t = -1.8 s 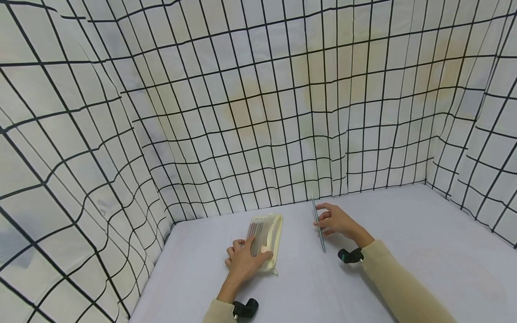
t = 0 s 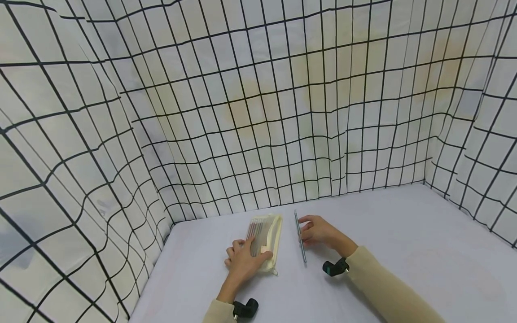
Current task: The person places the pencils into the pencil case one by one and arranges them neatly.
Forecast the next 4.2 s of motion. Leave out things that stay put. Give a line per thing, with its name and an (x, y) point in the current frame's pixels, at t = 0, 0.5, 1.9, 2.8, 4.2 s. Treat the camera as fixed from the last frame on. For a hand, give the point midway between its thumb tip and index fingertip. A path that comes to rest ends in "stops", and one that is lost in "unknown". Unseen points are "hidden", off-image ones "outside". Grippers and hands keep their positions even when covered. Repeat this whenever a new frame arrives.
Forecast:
blue-gray pencil: (301, 239) (289, 245) (279, 246) stops
right hand: (289, 229) (278, 235) (269, 239) (266, 234) (267, 239)

